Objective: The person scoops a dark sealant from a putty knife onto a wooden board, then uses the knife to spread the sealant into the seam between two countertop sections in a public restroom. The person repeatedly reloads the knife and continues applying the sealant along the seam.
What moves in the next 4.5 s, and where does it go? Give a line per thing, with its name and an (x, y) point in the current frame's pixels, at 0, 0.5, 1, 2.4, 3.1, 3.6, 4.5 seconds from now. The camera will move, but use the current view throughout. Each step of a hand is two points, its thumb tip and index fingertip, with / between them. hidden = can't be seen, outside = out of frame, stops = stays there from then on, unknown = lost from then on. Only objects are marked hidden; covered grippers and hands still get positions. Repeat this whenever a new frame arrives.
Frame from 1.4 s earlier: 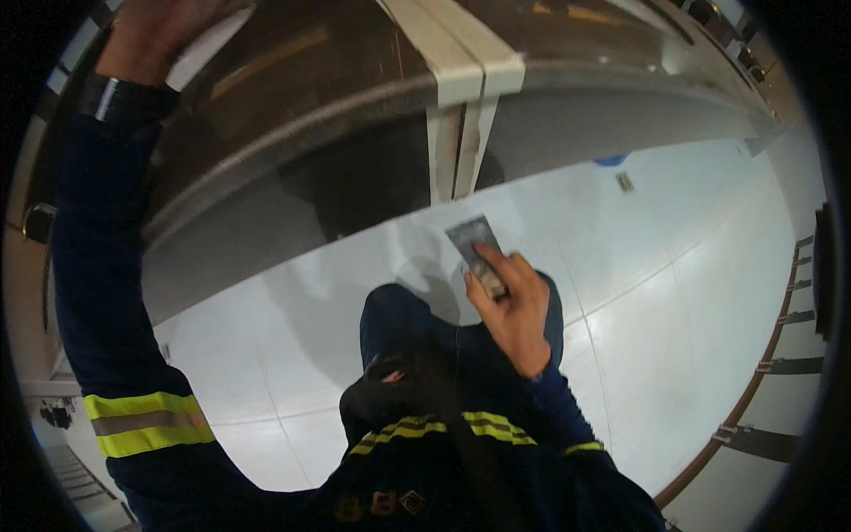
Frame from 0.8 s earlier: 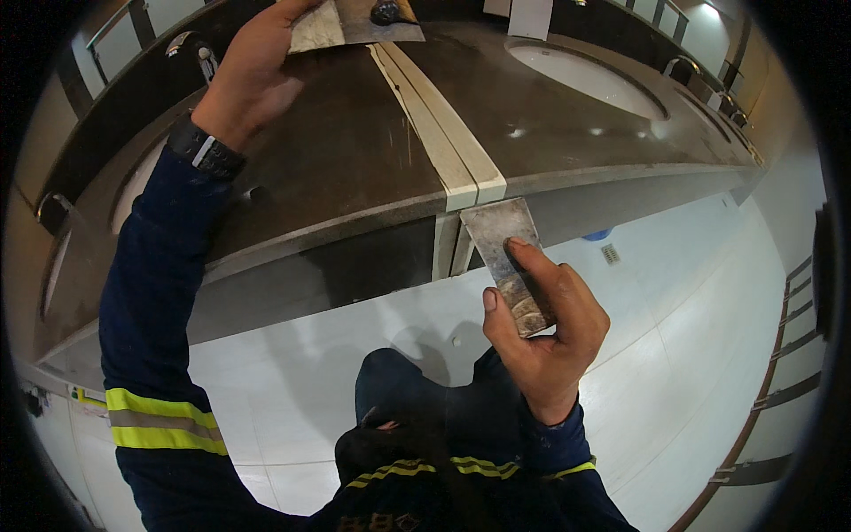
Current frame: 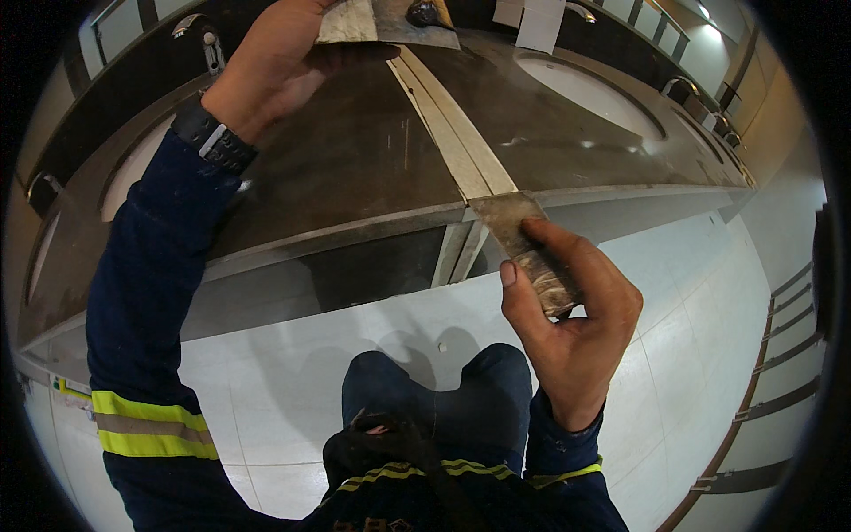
small metal putty knife: (527, 250) (523, 252) (503, 253) (481, 252) outside (521, 32) (431, 56)
flat sealant mixing board: (388, 21) (389, 21) (385, 23) (381, 22) outside outside (331, 12)
right hand: (515, 271)/(534, 229) (505, 278)/(532, 239) (486, 288)/(513, 243) (455, 284)/(490, 248) (554, 54)/outside (541, 74)/(530, 25) (454, 57)/(448, 41)

